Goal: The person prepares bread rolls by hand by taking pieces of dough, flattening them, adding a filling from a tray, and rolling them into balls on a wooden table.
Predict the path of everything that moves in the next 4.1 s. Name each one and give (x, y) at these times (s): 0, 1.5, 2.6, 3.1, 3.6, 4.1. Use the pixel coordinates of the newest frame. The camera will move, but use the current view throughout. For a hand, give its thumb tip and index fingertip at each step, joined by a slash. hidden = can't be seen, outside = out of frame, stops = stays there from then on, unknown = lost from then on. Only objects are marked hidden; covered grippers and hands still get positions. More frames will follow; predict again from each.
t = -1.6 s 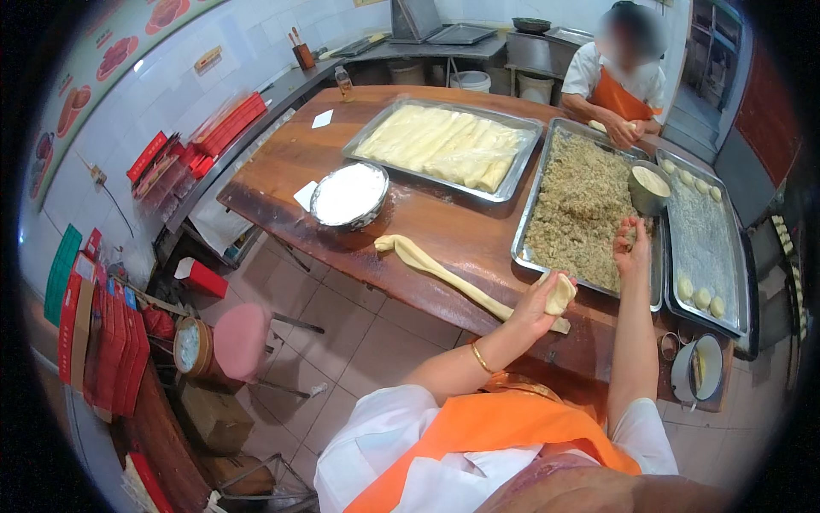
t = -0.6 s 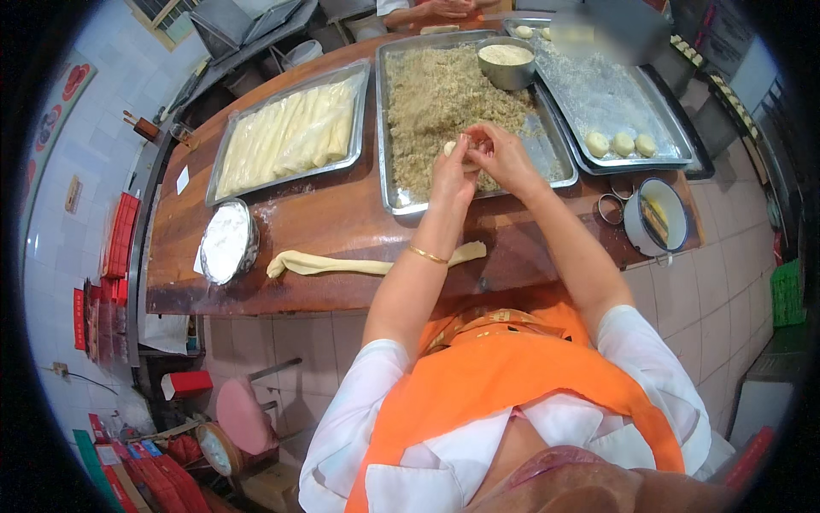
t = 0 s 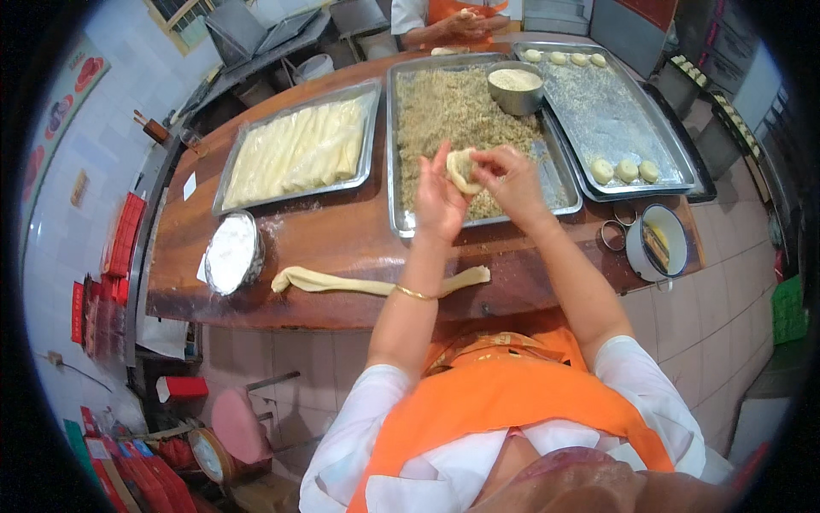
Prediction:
pale dough bun: (463, 171) (464, 191) (474, 210) (490, 210) (502, 215) (507, 222)
handful of crumbly filling: (471, 169) (466, 192) hidden (493, 208) hidden hidden
left hand: (432, 155)/(457, 145) (444, 174)/(454, 173) (456, 186)/(469, 183) (460, 194)/(486, 184) (475, 203)/(504, 194) (478, 207)/(508, 203)
right hand: (476, 174)/(478, 160) (460, 200)/(458, 170) (464, 213)/(457, 181) (469, 237)/(469, 185) (482, 216)/(487, 161) (484, 232)/(478, 187)

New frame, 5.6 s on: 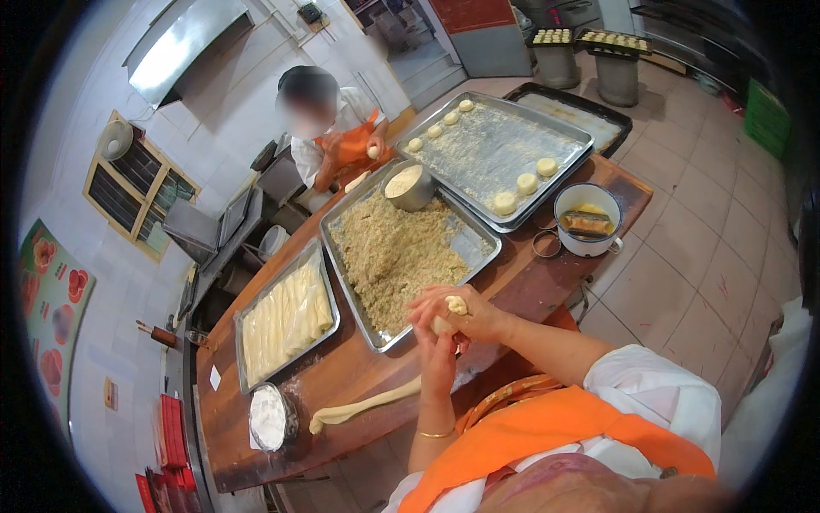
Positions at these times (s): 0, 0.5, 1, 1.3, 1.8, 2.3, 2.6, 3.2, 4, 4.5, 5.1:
pale dough bun: (446, 321) (447, 322) (455, 327) (450, 321) (456, 330) (451, 327) (453, 329) (447, 326) (432, 331) (428, 334) (464, 332)
small dough scrap: hidden hidden hidden hidden hidden hidden hidden hidden (445, 306) (446, 318) (468, 314)
left hand: (420, 324)/(434, 301) (439, 324)/(446, 303) (430, 328)/(457, 307) (441, 326)/(450, 303) (430, 335)/(455, 310) (442, 335)/(438, 304) (438, 335)/(450, 307) (448, 333)/(446, 308) (402, 325)/(421, 312) (394, 335)/(424, 323) (474, 334)/(469, 314)
right hand: (433, 320)/(411, 321) (437, 317)/(424, 323) (440, 316)/(414, 327) (440, 302)/(415, 322) (440, 311)/(417, 332) (441, 301)/(426, 332) (443, 304)/(413, 327) (436, 300)/(413, 325) (439, 319)/(439, 309) (442, 329)/(437, 323) (468, 324)/(461, 317)

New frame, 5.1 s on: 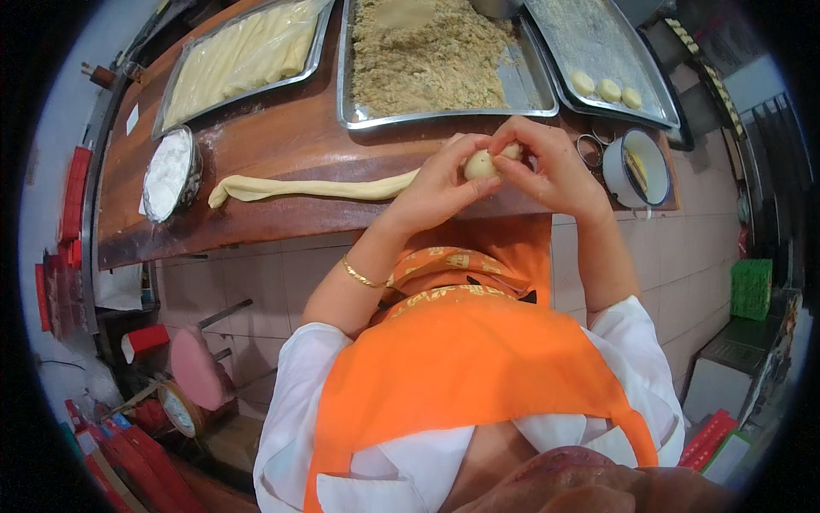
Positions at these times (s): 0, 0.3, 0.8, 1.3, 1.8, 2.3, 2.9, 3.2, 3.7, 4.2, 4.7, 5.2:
pale dough bun: (480, 165) (486, 183) (482, 178) (478, 173) (474, 168) (554, 122) (646, 105) (654, 105) stops
pale dough bun: hidden hidden hidden hidden hidden hidden hidden hidden hidden hidden (443, 163) (454, 195)
long dough rope: (320, 189) (320, 189) (320, 189) (320, 189) (320, 189) (320, 189) (320, 189) (320, 189) (322, 189) (309, 189) (302, 190) (301, 190)
small dough scrap: (511, 151) (528, 157) (521, 163) (521, 163) (521, 163) (521, 163) (521, 163) (521, 163) (521, 163) (521, 163) (521, 163) (514, 160)
left hand: (497, 177)/(500, 150) (493, 193)/(499, 166) (521, 156)/(522, 126) (516, 162)/(526, 128) (487, 165)/(488, 149) (464, 120)/(492, 126) (385, 151)/(405, 151) (415, 191)/(411, 153) (415, 192)/(415, 173) (402, 193)/(403, 183) (412, 181)/(410, 155) (441, 182)/(443, 171)
right hand: (503, 162)/(502, 148) (523, 164)/(521, 148) (567, 172)/(574, 152) (564, 179)/(565, 164) (550, 189)/(550, 174) (550, 135)/(561, 96) (637, 106)/(646, 90) (687, 67)/(682, 58) (429, 181)/(427, 164) (414, 192)/(420, 183) (443, 163)/(436, 169) (515, 172)/(514, 156)

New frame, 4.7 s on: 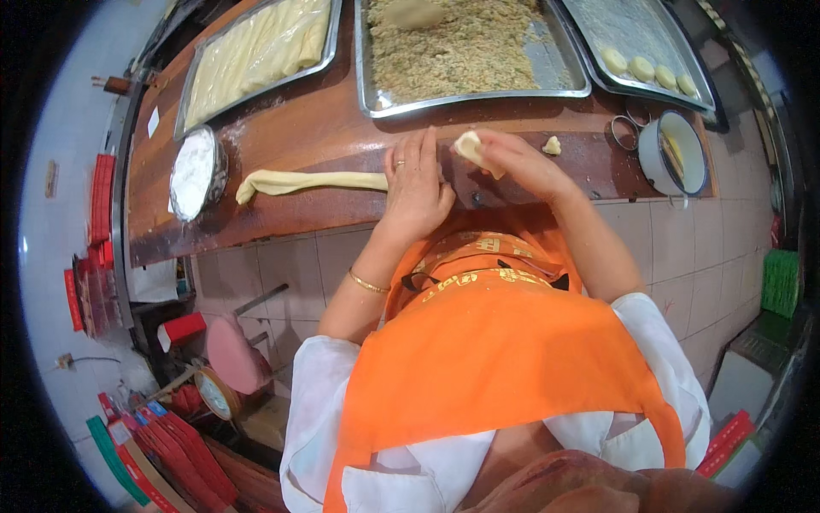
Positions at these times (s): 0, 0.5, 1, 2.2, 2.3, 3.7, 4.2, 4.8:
pale dough bun: (471, 150) (485, 181) (479, 177) (487, 182) (482, 180) (451, 164) (431, 179) (436, 183)
left hand: (441, 169)/(438, 142) (472, 169)/(473, 157) (460, 158)/(468, 138) (477, 168)/(486, 138) (468, 173)/(480, 148) (441, 148)/(456, 137) (419, 167)/(429, 155) (423, 172)/(437, 157)
right hand: (472, 150)/(465, 156) (547, 156)/(546, 139) (491, 162)/(487, 142) (575, 164)/(567, 154) (577, 165)/(569, 155) (523, 77)/(524, 58) (476, 75)/(474, 52) (485, 10)/(474, 19)

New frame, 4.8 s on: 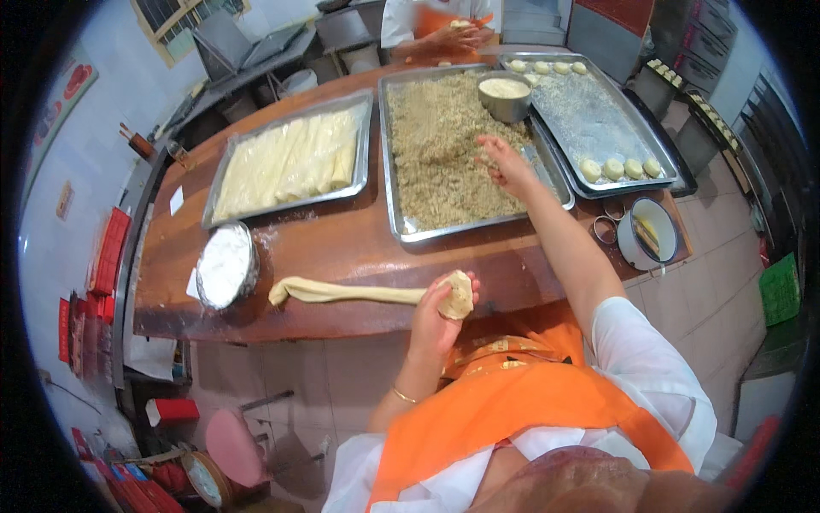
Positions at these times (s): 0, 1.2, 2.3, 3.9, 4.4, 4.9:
pale dough bun: (456, 295) (450, 274) (460, 190) (461, 198) (460, 200) (447, 170)
handful of crumbly filling: (488, 158) (501, 153) (465, 187) (466, 195) (457, 183) (447, 169)
left hand: (445, 286)/(455, 274) (442, 259)/(450, 250) (448, 181)/(457, 177) (439, 180)/(451, 176) (442, 181)/(458, 187) (416, 158)/(435, 157)
right hand: (486, 142)/(477, 150) (511, 131)/(493, 138) (466, 198)/(458, 179) (468, 183)/(472, 156) (459, 201)/(453, 184) (480, 154)/(480, 134)

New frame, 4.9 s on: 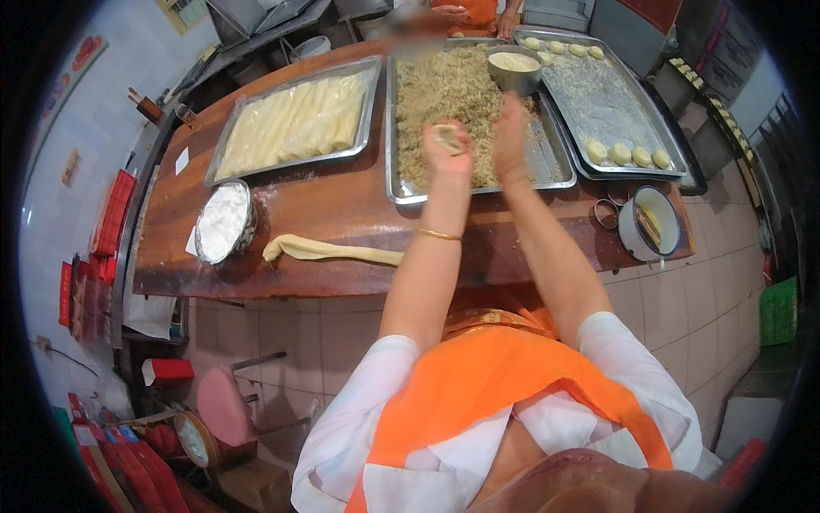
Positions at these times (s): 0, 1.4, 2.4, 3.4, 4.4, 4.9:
pale dough bun: (447, 139) (458, 177) (486, 184) (497, 202) (506, 211) (497, 209)
left hand: (417, 125)/(435, 125) (436, 162)/(459, 157) (463, 179)/(490, 168) (465, 191)/(499, 186) (492, 197)/(505, 189) (491, 206)/(499, 186)
right hand: (480, 123)/(481, 104) (450, 194)/(446, 155) (478, 176)/(479, 135) (485, 185)/(468, 174) (512, 190)/(477, 187) (511, 194)/(473, 184)

